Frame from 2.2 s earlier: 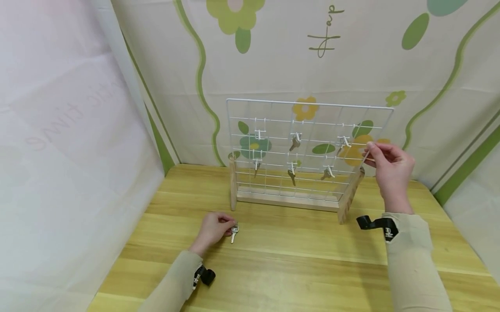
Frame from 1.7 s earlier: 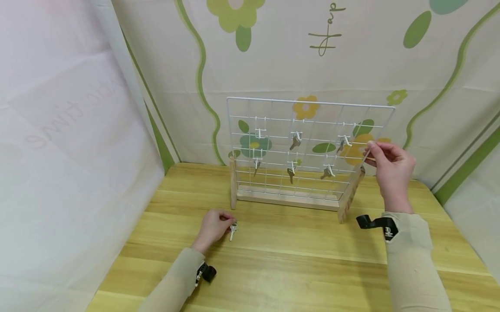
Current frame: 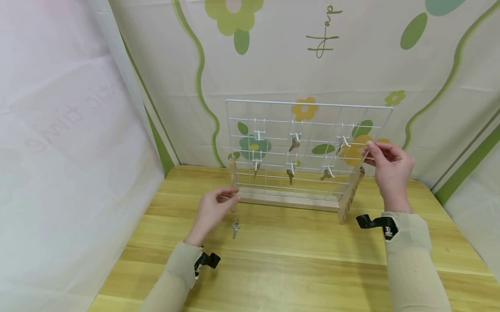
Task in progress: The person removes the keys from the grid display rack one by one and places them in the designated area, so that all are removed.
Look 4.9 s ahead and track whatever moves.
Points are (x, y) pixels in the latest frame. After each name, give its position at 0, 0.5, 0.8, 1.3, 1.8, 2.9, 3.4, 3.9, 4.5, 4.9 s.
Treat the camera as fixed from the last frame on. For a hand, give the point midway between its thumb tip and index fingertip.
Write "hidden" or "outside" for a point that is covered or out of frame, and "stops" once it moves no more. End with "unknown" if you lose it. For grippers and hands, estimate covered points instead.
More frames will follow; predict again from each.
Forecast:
small silver key: (295, 144) (295, 144) (295, 144) (295, 144) (295, 144) (297, 144) (296, 149) (297, 153) (278, 186) (267, 224)
left hand: (239, 195) (268, 170) (284, 153) (291, 141) (295, 140) (297, 138) (296, 142) (296, 144) (276, 179) (265, 216)

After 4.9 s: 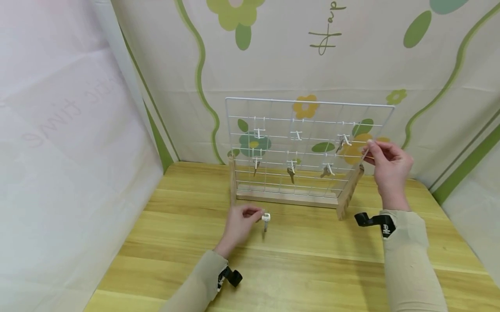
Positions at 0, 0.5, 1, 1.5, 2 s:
small silver key: (266, 221) (261, 230) stops
left hand: (264, 213) (260, 223) (261, 223) (260, 221) (276, 195)

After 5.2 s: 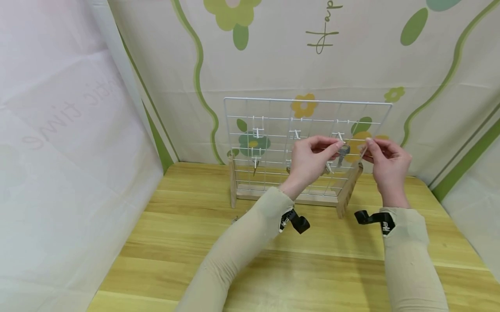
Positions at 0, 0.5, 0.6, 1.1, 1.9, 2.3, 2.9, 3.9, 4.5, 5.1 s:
small silver key: (343, 153) (334, 174) (328, 182) (298, 214) (281, 232) stops
left hand: (344, 143) (334, 166) (327, 175) (298, 208) (282, 226) (283, 226) (281, 224) (251, 167) (253, 164) (254, 163)

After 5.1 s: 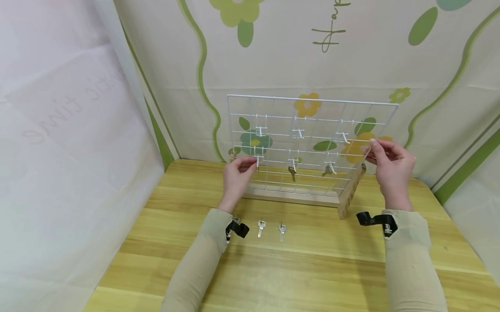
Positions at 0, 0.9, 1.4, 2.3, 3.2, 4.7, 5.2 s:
small silver key: (256, 166) (256, 171) (254, 177) (262, 198) (277, 212) (298, 228) (301, 231)
left hand: (256, 162) (255, 165) (254, 170) (264, 194) (277, 205) (300, 221) (304, 225)

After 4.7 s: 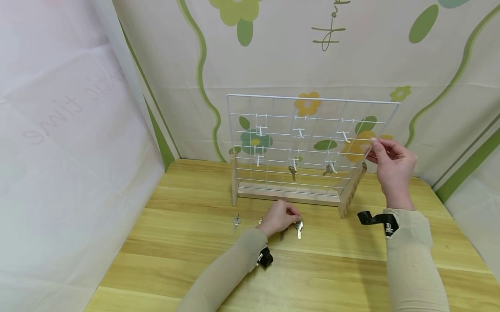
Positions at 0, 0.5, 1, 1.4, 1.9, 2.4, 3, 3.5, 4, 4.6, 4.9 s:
small silver key: (292, 171) (292, 171) (292, 171) (292, 171) (294, 172) (294, 170) (294, 171) (293, 176) (291, 178) (293, 197) (299, 209)
left hand: (301, 221) (305, 224) (300, 206) (289, 172) (294, 168) (294, 167) (294, 166) (292, 169) (290, 171) (293, 193) (299, 205)

